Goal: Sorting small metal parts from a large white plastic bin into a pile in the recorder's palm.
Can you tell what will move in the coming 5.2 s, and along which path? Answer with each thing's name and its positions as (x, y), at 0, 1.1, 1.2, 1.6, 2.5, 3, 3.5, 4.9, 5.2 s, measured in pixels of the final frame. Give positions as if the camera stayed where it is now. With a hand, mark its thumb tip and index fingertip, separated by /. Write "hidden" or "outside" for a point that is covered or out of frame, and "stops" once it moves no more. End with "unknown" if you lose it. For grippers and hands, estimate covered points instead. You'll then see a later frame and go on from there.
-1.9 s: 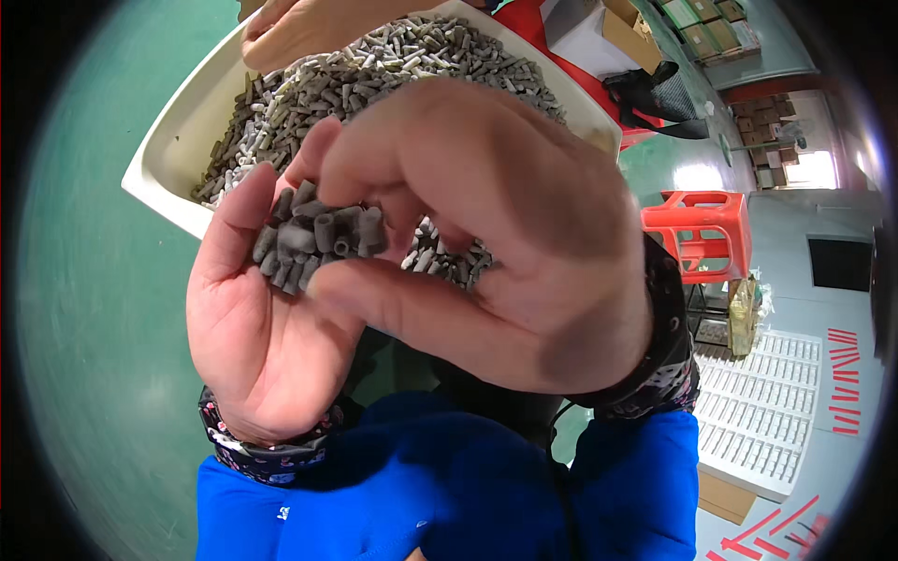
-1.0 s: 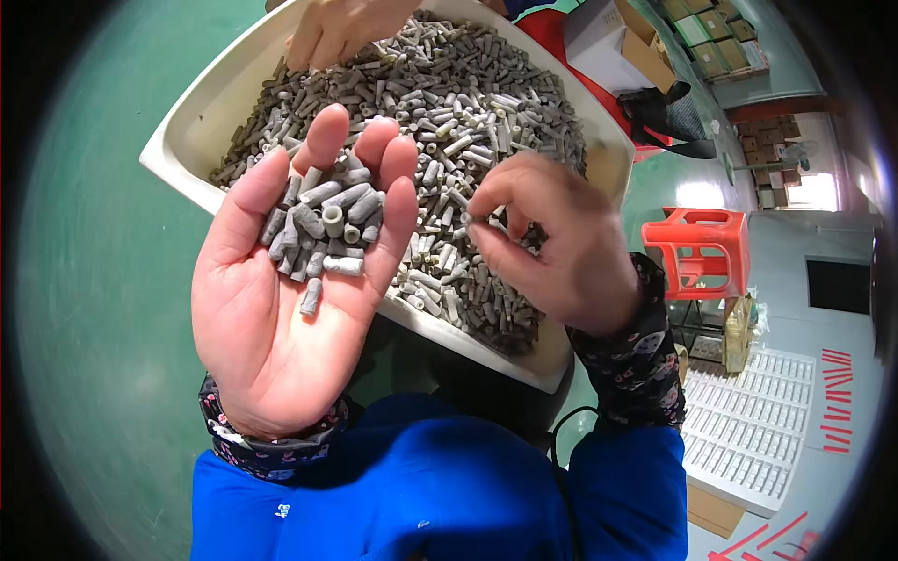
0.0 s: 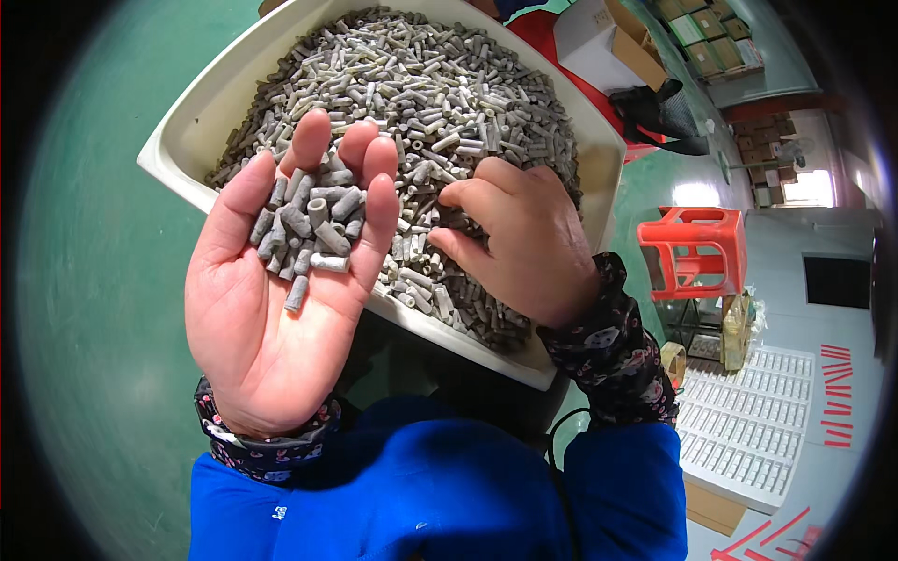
handful of small gray metal tubes: (306, 223) (297, 225) (299, 223) (292, 219) (305, 218) (300, 210) (284, 209) (297, 198) (299, 198)
small gray metal tube: hidden hidden hidden (415, 182) (439, 142) hidden hidden hidden hidden
left hand: (260, 169)/(313, 112) (248, 174)/(293, 115) (248, 173)/(293, 113) (245, 168)/(286, 106) (252, 169)/(302, 110) (255, 161)/(298, 102) (248, 162)/(283, 108) (250, 151)/(288, 101) unknown
right hand: (452, 233)/(469, 220) (457, 189)/(463, 174) (453, 188)/(456, 169) (420, 188)/(423, 164) (447, 168)/(453, 133) (471, 234)/(462, 216) (540, 238)/(533, 209) (451, 152)/(449, 132) (442, 147)/(430, 127)

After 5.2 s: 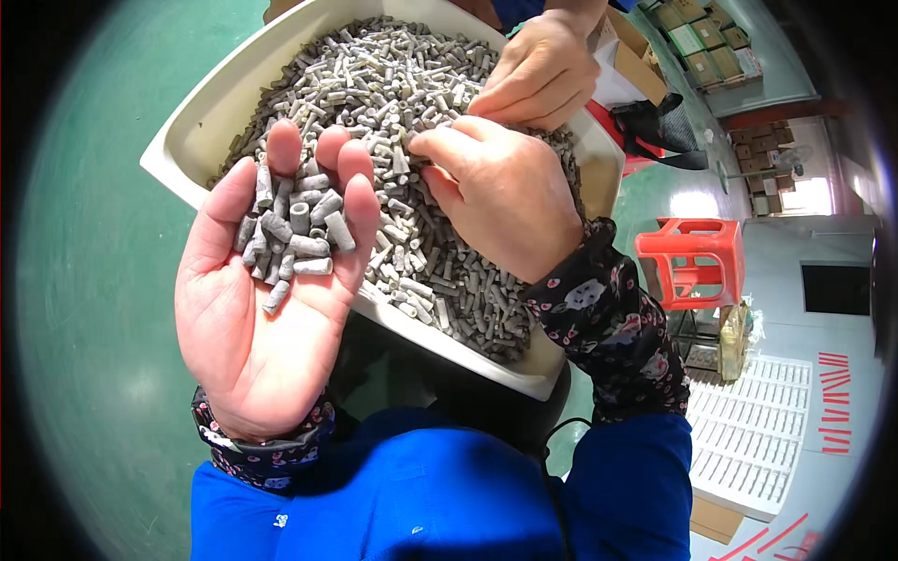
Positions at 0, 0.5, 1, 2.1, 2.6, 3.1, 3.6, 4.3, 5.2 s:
right hand: (443, 169)/(431, 148) (477, 173)/(478, 160) (512, 180)/(516, 162) (472, 169)/(468, 163) (476, 172)/(479, 158) (462, 172)/(449, 154) (516, 156)/(511, 145) (498, 213)/(492, 199) (440, 211)/(404, 189)

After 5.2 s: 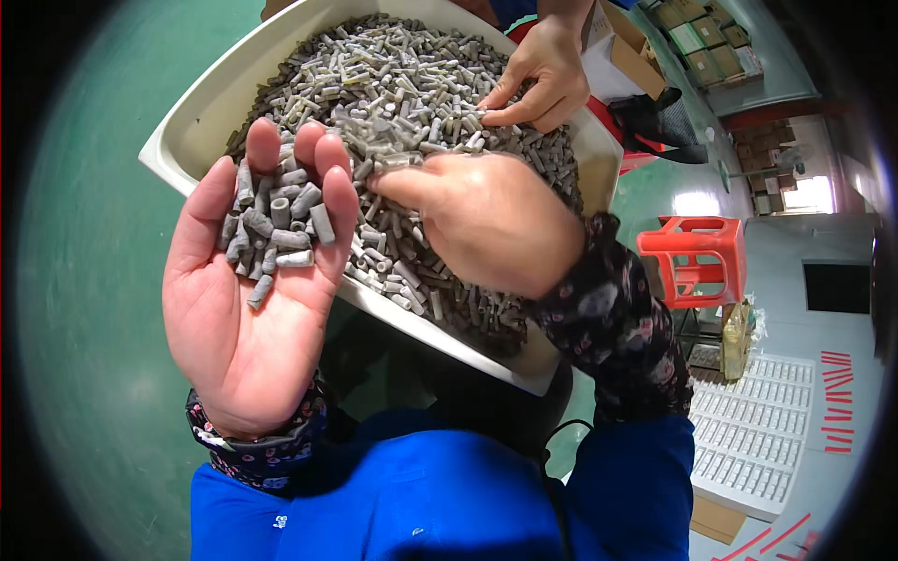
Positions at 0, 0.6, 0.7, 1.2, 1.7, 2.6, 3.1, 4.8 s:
handful of small gray metal tubes: (274, 219) (260, 212) (257, 210) (270, 206) (269, 208) (269, 212) (238, 212) hidden
left hand: (222, 178)/(257, 125) (207, 172)/(241, 114) (208, 169)/(242, 113) (217, 162)/(254, 105) (216, 165)/(251, 111) (221, 171)/(263, 108) (194, 171)/(210, 122) unknown
right hand: (438, 208)/(401, 186) (507, 185)/(506, 171) (495, 202)/(492, 187) (468, 217)/(452, 188) (442, 220)/(438, 204) (414, 134)/(424, 110) (434, 182)/(432, 166) (687, 295)/(686, 291)

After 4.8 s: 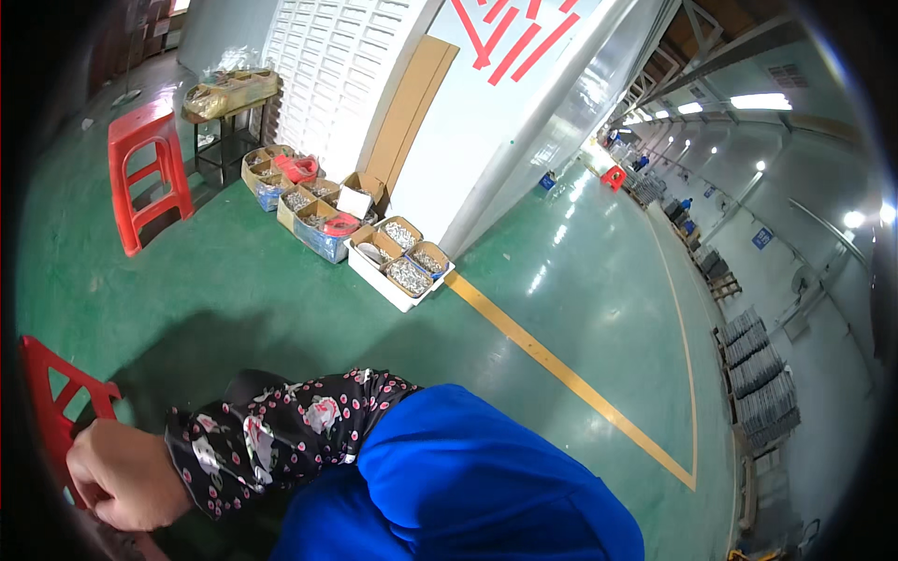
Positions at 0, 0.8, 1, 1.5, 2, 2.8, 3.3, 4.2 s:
right hand: (120, 506)/(118, 505) (95, 481)/(91, 475) (97, 489)/(91, 485) (101, 495)/(98, 489) unknown

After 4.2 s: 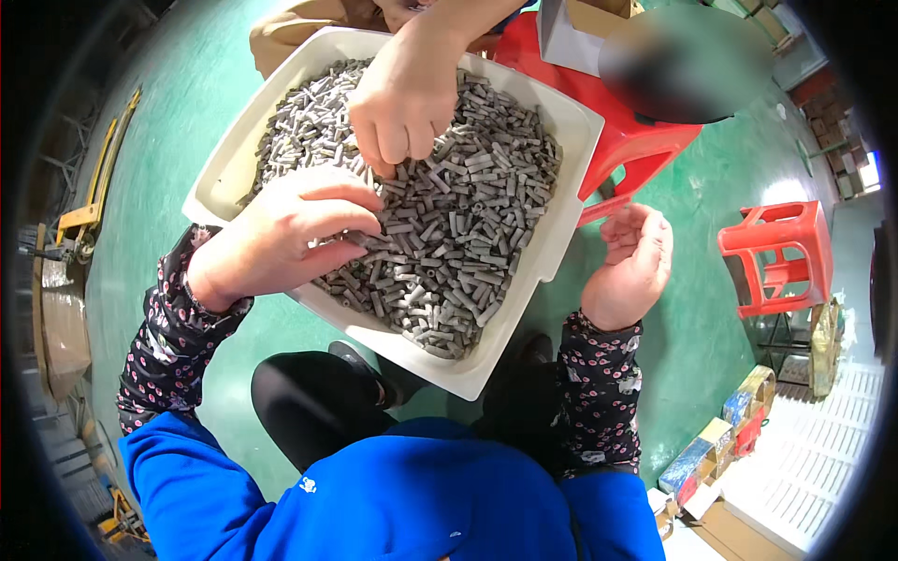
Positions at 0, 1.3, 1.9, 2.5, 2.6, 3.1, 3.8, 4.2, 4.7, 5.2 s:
small bunch of gray metal tubes: hidden hidden (588, 197) (590, 191) (595, 193) (612, 202) (574, 206) (590, 200) (599, 196) (594, 205)
left hand: (353, 253)/(374, 229) (462, 220)/(472, 205) (531, 173)/(540, 154) (500, 167)/(497, 151) (558, 166)/(564, 144) (483, 205)/(496, 190) (510, 149)/(537, 127) (470, 188)/(488, 171) (434, 213)/(446, 200) (481, 234)/(488, 214)
right hand: (659, 212)/(629, 205) (674, 193)/(654, 185) (662, 194)/(620, 165) (669, 185)/(623, 156) (652, 181)/(601, 157) (683, 201)/(645, 166) (654, 194)/(599, 160) (655, 195)/(611, 162) (656, 194)/(622, 161) (657, 197)/(613, 161)

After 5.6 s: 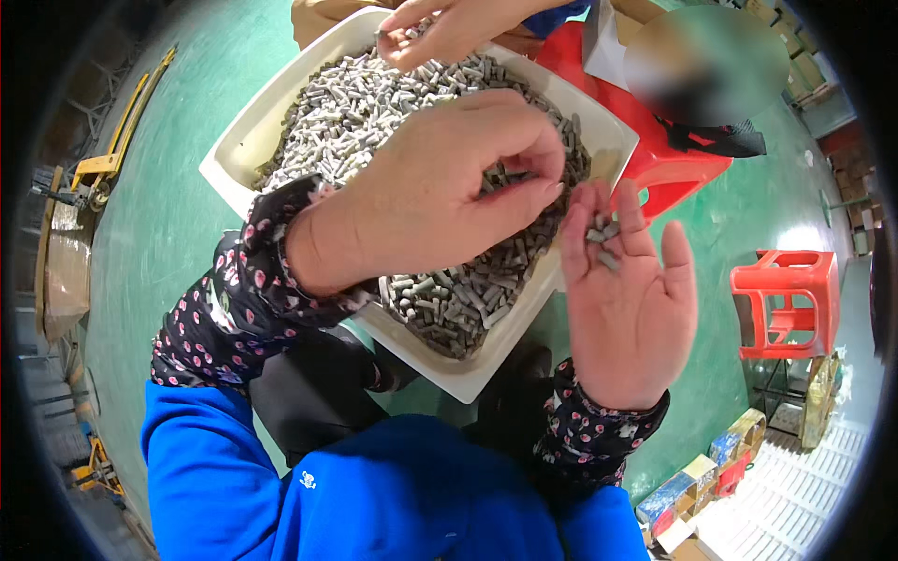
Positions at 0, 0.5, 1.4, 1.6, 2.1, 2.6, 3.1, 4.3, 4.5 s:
left hand: (536, 214)/(552, 191) (431, 189)/(447, 174) (409, 259)/(414, 244) (401, 248)/(407, 231) (446, 315)/(460, 297) (463, 292)/(471, 280) (458, 295)/(471, 281) (439, 282)/(462, 268) (446, 279)/(459, 269)
right hand: (679, 228)/(632, 182) (685, 223)/(644, 182) (681, 218)/(631, 178) (683, 221)/(634, 181) (682, 225)/(634, 178) (683, 226)/(638, 178) (684, 225)/(638, 178) (664, 217)/(608, 170) (663, 217)/(605, 173)

